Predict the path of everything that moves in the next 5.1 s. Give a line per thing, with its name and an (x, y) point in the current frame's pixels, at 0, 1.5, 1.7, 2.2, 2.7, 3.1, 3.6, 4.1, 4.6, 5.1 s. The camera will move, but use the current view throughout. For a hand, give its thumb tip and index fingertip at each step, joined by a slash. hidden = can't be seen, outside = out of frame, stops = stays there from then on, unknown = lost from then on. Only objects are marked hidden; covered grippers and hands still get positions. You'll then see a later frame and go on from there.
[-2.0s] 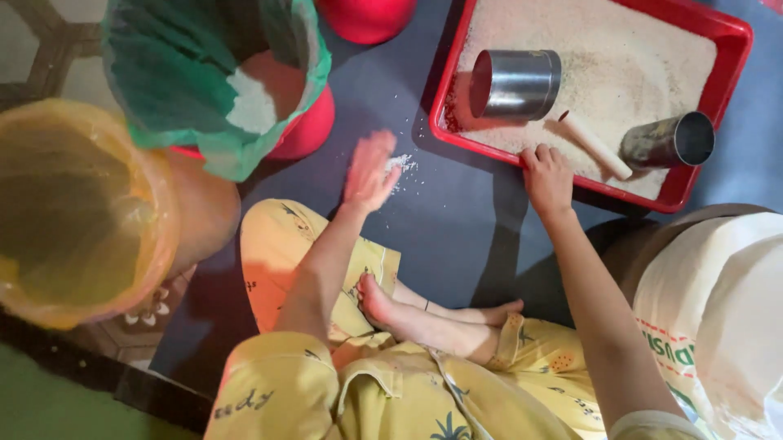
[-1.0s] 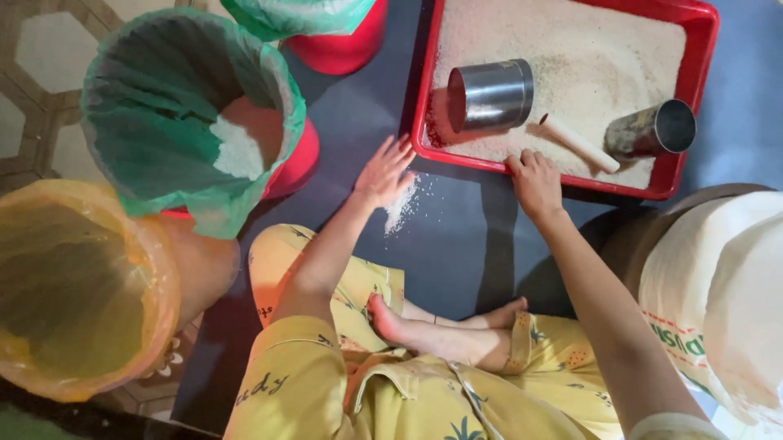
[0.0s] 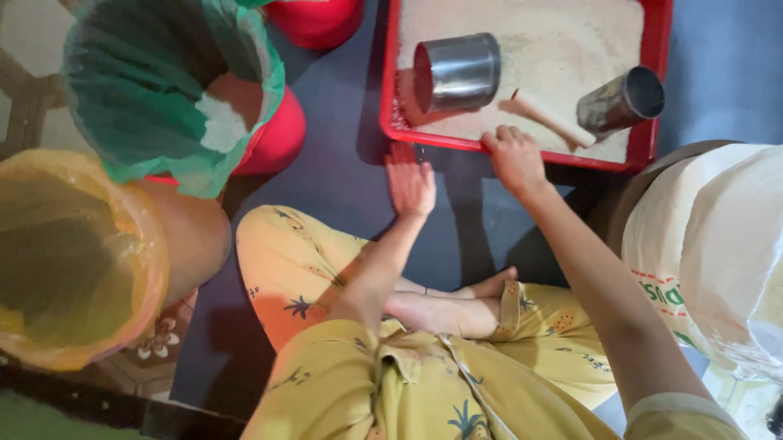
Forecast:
red plastic tray: (524, 61) (469, 185) (464, 188) (458, 176) (458, 183) stops
wide steel cup: (458, 72) (458, 72) (458, 72) (458, 72) (458, 72) (458, 72) (384, 171) (403, 164) (423, 172) (433, 156)
narrow steel cup: (620, 101) (620, 101) (620, 101) (620, 101) (620, 101) (620, 101) (527, 223) (510, 190) (488, 186) (463, 206)
red bucket with green liner: (181, 88) (181, 88) (182, 74) (208, 134) stops
red bucket with green liner: (306, 17) (306, 17) (306, 17) (306, 17) outside (271, 12) (271, 42) stops
left hand: (429, 162)/(414, 161) (326, 176)/(327, 164) (256, 128)/(239, 114) (284, 162)/(259, 149) outside (307, 12)/(301, 1) (415, 202)/(400, 160) (439, 192)/(403, 142) (442, 189)/(408, 133) (460, 193)/(438, 138)
right hand: (493, 146)/(488, 141) (418, 262)/(417, 247) (452, 281)/(451, 267) (464, 279)/(466, 269) (468, 275)/(468, 264) (472, 269)/(475, 258) (512, 247)/(524, 241) (525, 200)/(518, 210) (499, 192)/(499, 196) (450, 219)/(461, 210)

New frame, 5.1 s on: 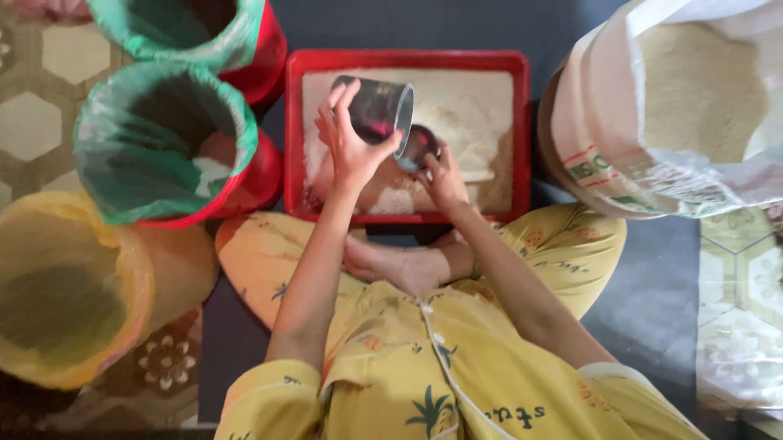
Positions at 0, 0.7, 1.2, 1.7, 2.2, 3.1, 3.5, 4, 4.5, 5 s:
wide steel cup: (373, 110) (395, 102) (348, 161) (353, 165) (337, 165) (337, 165) (337, 165) (337, 165) (337, 165) (363, 145)
narrow steel cup: (416, 148) (415, 147) (415, 147) (415, 147) (411, 135) (66, 163) (36, 120) (259, 97) (435, 147) (462, 144)
white tube: (471, 176) (471, 176) (473, 156) (418, 140) (449, 187) stops
left hand: (402, 131)/(360, 83) (415, 144)/(432, 108) (375, 169)/(339, 145) (366, 158)/(347, 146) (433, 159)/(404, 105) (131, 163)/(75, 111) (124, 129)/(120, 87) (302, 132)/(246, 52) (407, 172)/(394, 130) (397, 155)/(344, 119)
right hand: (417, 172)/(424, 159) (437, 177)/(448, 150) (456, 161)/(453, 150) (432, 143)/(418, 127) (453, 194)/(452, 179) (464, 193)/(468, 176) (461, 192)/(466, 178) (451, 186)/(463, 157) (454, 167)/(456, 167) (473, 160)/(470, 156)

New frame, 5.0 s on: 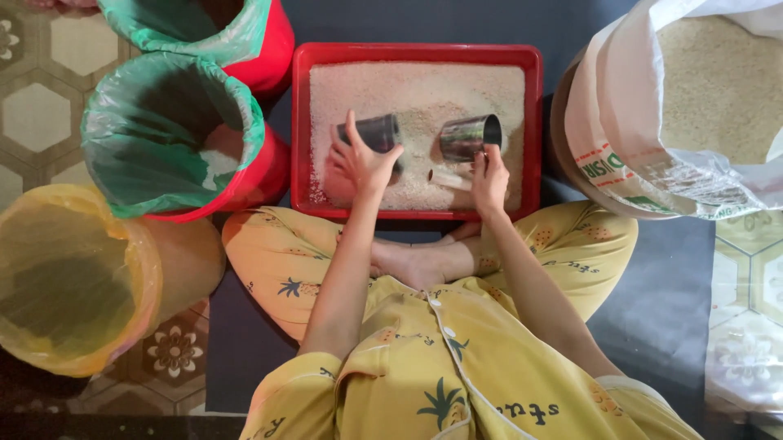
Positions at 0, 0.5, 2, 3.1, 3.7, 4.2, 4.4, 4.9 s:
wide steel cup: (371, 137) (401, 138) (368, 111) (345, 163) stops
narrow steel cup: (471, 137) (461, 139) (429, 131) (429, 136) (334, 159) (179, 207) (187, 190) (199, 174)
left hand: (404, 148)/(351, 111) (416, 145)/(378, 109) (401, 134)/(387, 114) (444, 153)/(412, 109) (365, 176)/(286, 134) (222, 185)/(150, 160) (223, 165)/(154, 155) (227, 161)/(177, 149)
right hand: (481, 153)/(478, 150) (481, 148)/(478, 147) (464, 190)/(459, 173) (448, 195)/(441, 175) (452, 205)/(453, 184) stops

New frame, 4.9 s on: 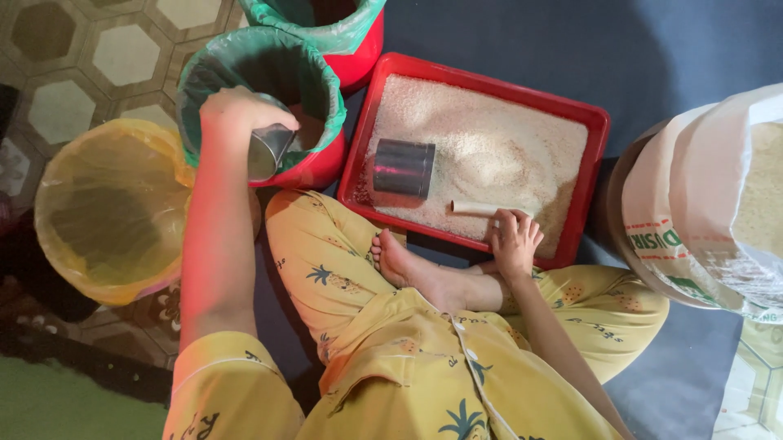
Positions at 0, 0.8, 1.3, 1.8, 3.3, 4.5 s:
narrow steel cup: (264, 139) (395, 122) (501, 166) (488, 167) stops
red bucket with green liner: (261, 105) (261, 105) (261, 105) (274, 101) (267, 110) (356, 62)
left hand: (293, 135)/(249, 112) (418, 150)/(396, 73) (491, 180)/(488, 139) (261, 157)/(253, 159) (275, 196)/(275, 193) (267, 54)/(251, 51)
right hand: (492, 233)/(498, 212) (495, 232)/(504, 209) (493, 216)/(513, 193) (298, 154)/(310, 139) (343, 154)/(347, 150) (494, 37)/(476, 26)

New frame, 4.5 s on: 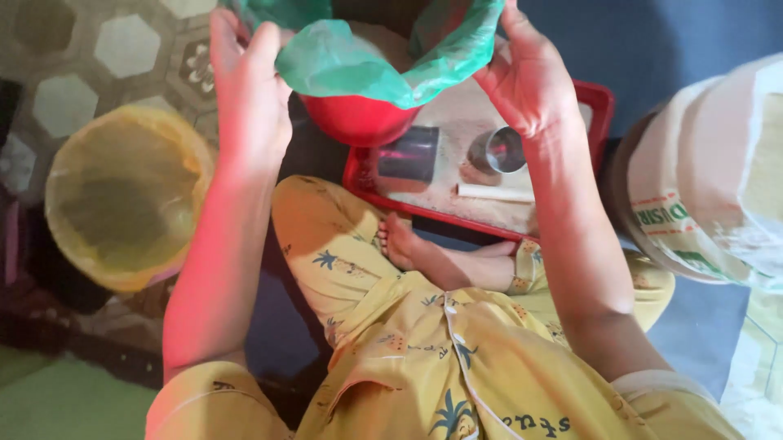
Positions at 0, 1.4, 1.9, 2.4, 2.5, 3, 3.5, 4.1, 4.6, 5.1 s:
wide steel cup: (407, 154) (407, 154) (407, 154) (407, 154) (407, 154) (407, 154) (407, 154) (397, 142) (419, 129) (464, 141)
narrow steel cup: (499, 152) (499, 152) (499, 152) (499, 152) (499, 152) (499, 152) (499, 152) (492, 145) (541, 155) (520, 160)
red bucket with green liner: (365, 43) (472, 81) (475, 75) (393, 81) (344, 88) (257, 93) (265, 90) (272, 101) stops
left hand: (273, 37)/(256, 35) (411, 158)/(383, 131) (405, 160)/(388, 148) (294, 179)/(298, 168) (255, 183)/(258, 175) (274, 179)/(252, 184) (265, 172)/(244, 176) (432, 165)/(388, 128) (445, 155)/(412, 112) (480, 156)/(441, 122)
right hand: (510, 9)/outside (547, 100)/(551, 100) (558, 116)/(550, 86) (499, 100)/(499, 77) (458, 104)/(453, 72) (333, 96)/(341, 84) (327, 93)/(342, 88) (477, 184)/(501, 144) (549, 160)/(545, 168) (533, 161)/(527, 169)

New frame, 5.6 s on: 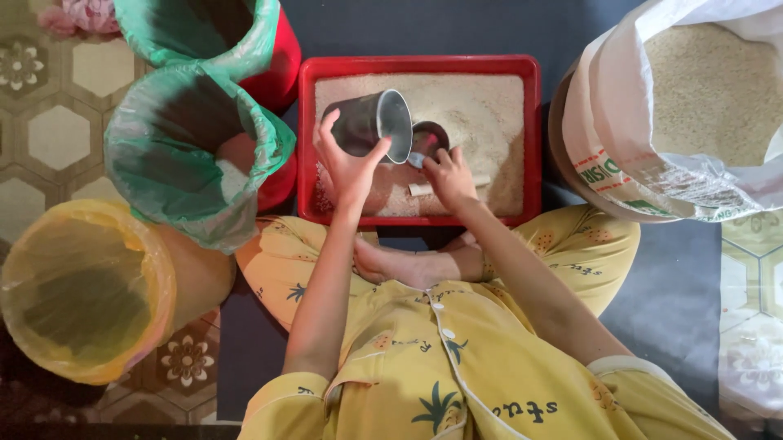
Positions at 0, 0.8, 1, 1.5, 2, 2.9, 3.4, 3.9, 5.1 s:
wide steel cup: (371, 125) (392, 105) (357, 136) (349, 164) (341, 168) stops
narrow steel cup: (427, 144) (426, 147) (426, 147) (426, 147) (418, 144) (270, 179) (173, 206) (174, 199) (439, 149)
white tube: (443, 186) (446, 184) (444, 187) (423, 130) (451, 175) (445, 178) stops
left hand: (391, 138)/(339, 110) (414, 151)/(415, 109) (390, 160)/(356, 126) (384, 179)/(350, 154) (435, 171)/(414, 119) (305, 202)/(216, 141) (202, 196)/(142, 148) (201, 206)/(162, 152) (428, 156)/(404, 107)
right hand: (423, 170)/(430, 167) (451, 191)/(449, 176) (451, 195)/(449, 180) (431, 143)/(427, 129) (454, 195)/(449, 177) (456, 204)/(456, 190) (458, 202)/(459, 188) (459, 200)/(461, 187) (457, 165)/(460, 161)

